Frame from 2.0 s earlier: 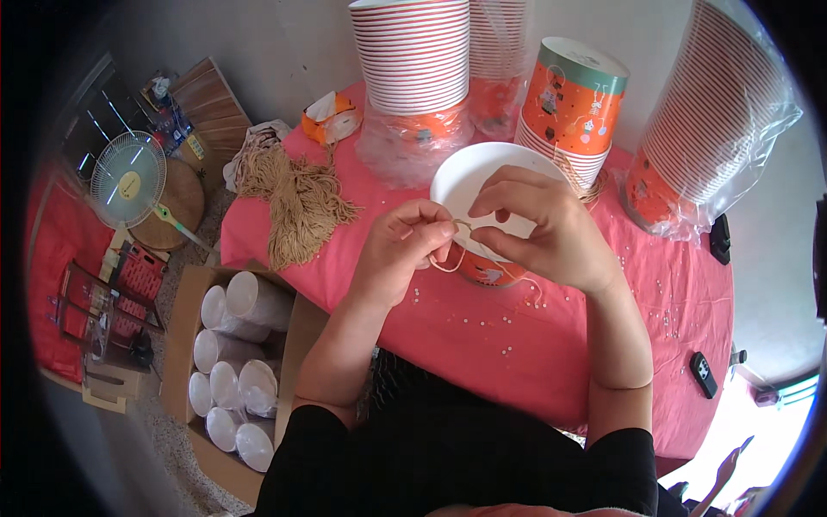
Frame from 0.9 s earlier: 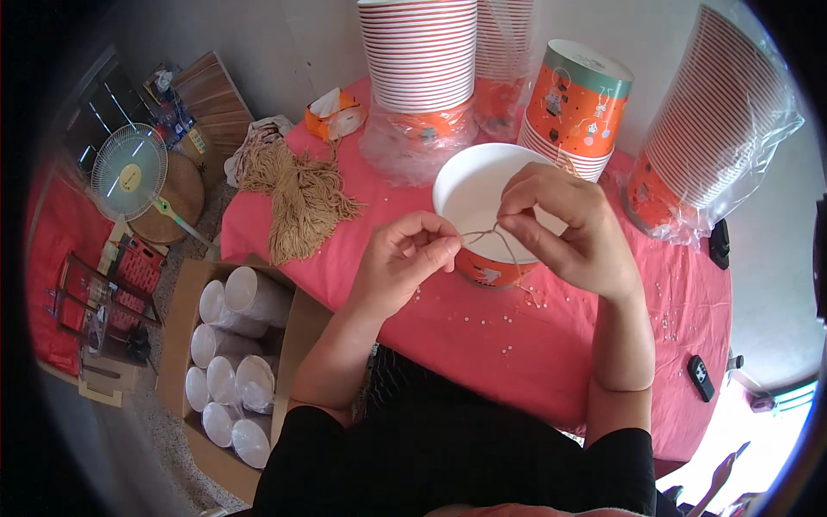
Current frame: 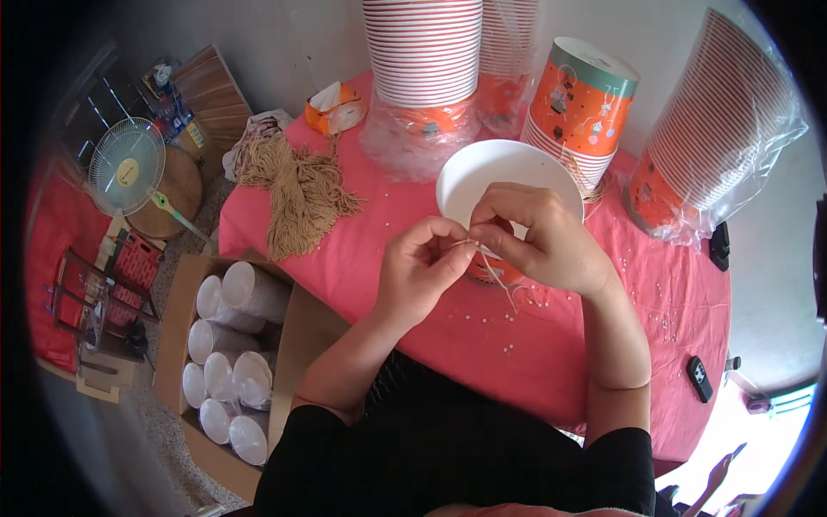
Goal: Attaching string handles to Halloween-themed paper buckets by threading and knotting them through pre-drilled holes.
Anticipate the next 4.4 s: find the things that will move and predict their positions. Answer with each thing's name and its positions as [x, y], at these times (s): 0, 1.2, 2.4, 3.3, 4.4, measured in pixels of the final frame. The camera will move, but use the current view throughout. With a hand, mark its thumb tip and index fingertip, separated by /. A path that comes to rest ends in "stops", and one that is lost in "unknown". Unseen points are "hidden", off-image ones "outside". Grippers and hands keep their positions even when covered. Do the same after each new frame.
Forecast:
tan twine string: [488, 262] [477, 253] [469, 240] [486, 249] [470, 237]
left hand: [472, 249]/[470, 239] [437, 229]/[451, 225] [455, 233]/[457, 222] stops
right hand: [481, 236]/[483, 229] [471, 236]/[468, 220] [483, 237]/[482, 223] [494, 229]/[491, 218] [483, 235]/[488, 225]

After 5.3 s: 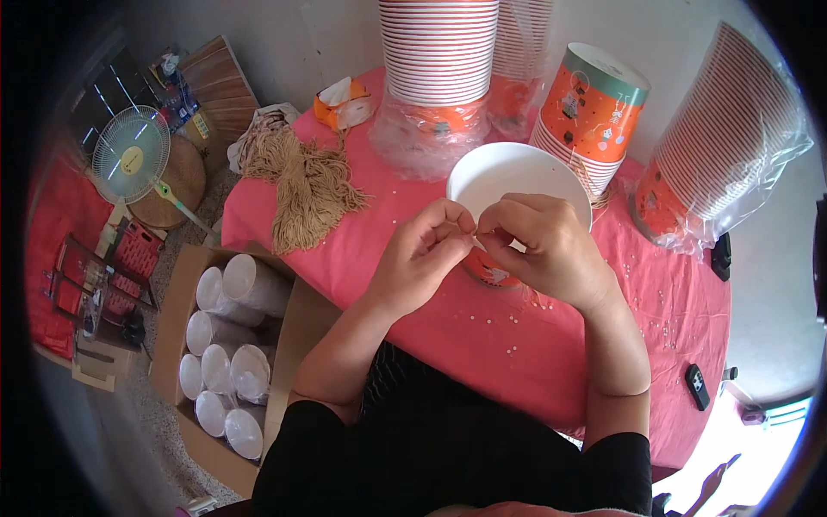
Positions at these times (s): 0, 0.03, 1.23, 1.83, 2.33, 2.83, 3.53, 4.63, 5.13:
tan twine string: [479, 243] [480, 243] [488, 230] [489, 254] [480, 250] [482, 249] [485, 246] [557, 196] [562, 199]
left hand: [468, 240]/[470, 234] [468, 240]/[471, 232] [476, 240]/[470, 241] [489, 236]/[487, 222] [478, 230]/[480, 224] [479, 236]/[479, 230] [481, 233]/[480, 223] [468, 247]/[471, 236] [473, 241]/[475, 232]
right hand: [492, 243]/[494, 231] [491, 243]/[494, 231] [512, 229]/[511, 223] [515, 238]/[513, 225] [514, 228]/[514, 213] [512, 227]/[517, 214] [512, 237]/[519, 214] [633, 163]/[644, 164] [641, 165]/[653, 167]

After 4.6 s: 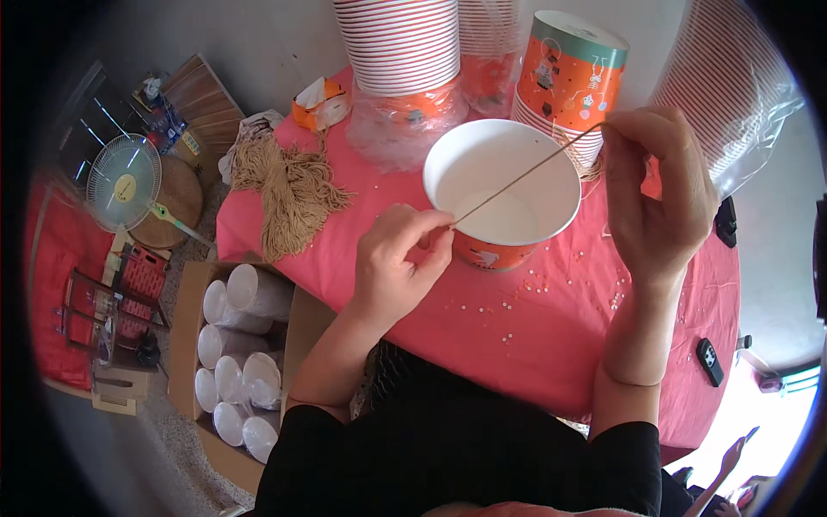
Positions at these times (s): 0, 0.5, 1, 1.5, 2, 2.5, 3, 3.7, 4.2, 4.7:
orange paper bucket with white interior: [501, 194] [501, 194] [506, 190] [455, 202] [461, 201] [461, 201] [461, 201] [493, 166] [495, 164] [499, 166]
tan twine string: [527, 173] [533, 175] [536, 164] [567, 158] [525, 164] [438, 193] [443, 206] [472, 159] [505, 154] [511, 152]
left hand: [445, 236]/[446, 225] [450, 230]/[450, 220] [487, 260]/[487, 232] [386, 155]/[383, 147] [443, 227]/[458, 222] [429, 227]/[429, 222] [465, 242]/[464, 233] [441, 261]/[452, 251] [435, 263]/[450, 251] [438, 251]/[449, 239]
right hand: [606, 126]/[616, 125] [615, 127]/[626, 127] [604, 129]/[613, 119] [628, 177]/[629, 158] [598, 122]/[596, 114] [520, 167]/[509, 145] [499, 216]/[497, 212] [511, 242]/[517, 239] [510, 250]/[520, 248] [503, 251]/[507, 251]

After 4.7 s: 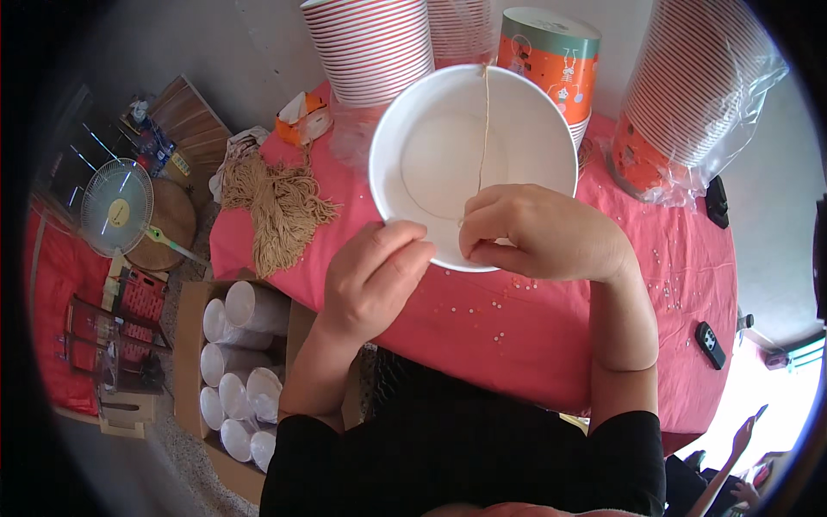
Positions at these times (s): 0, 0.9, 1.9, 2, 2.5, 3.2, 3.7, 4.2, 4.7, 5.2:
orange paper bucket with white interior: [473, 168] [489, 178] [478, 186] stops
tan twine string: [483, 153] [498, 158] [473, 186] [474, 186] [463, 207] [437, 194] [450, 186] [448, 202] [447, 208] [444, 211]
left hand: [420, 256]/[428, 244] [458, 227]/[449, 217] [405, 215]/[406, 181] [414, 215]/[412, 182] [427, 198]/[431, 192] [421, 192]/[428, 194] [427, 200]/[437, 197] [433, 212]/[440, 205] [435, 214]/[443, 206] [442, 218]/[442, 208]
right hand: [483, 252]/[487, 251] [479, 230]/[477, 224] [451, 213]/[443, 205] [444, 220]/[436, 213] [480, 197]/[469, 182] [469, 181]/[469, 165] [477, 185]/[479, 176] [469, 201]/[464, 189] [461, 206]/[458, 193] [459, 212]/[458, 201]

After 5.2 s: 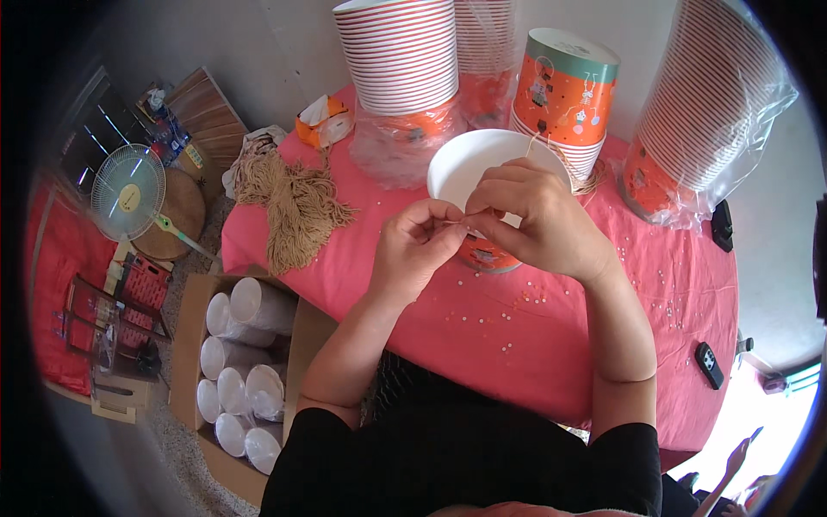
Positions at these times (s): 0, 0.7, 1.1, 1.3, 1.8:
left hand: [462, 229]/[462, 219] [458, 227]/[459, 219] [446, 221]/[445, 212] [439, 213]/[440, 208] [432, 213]/[436, 211]
right hand: [480, 224]/[480, 213] [477, 223]/[476, 227] [464, 220]/[476, 223] [455, 230]/[461, 213] [460, 225]/[457, 211]

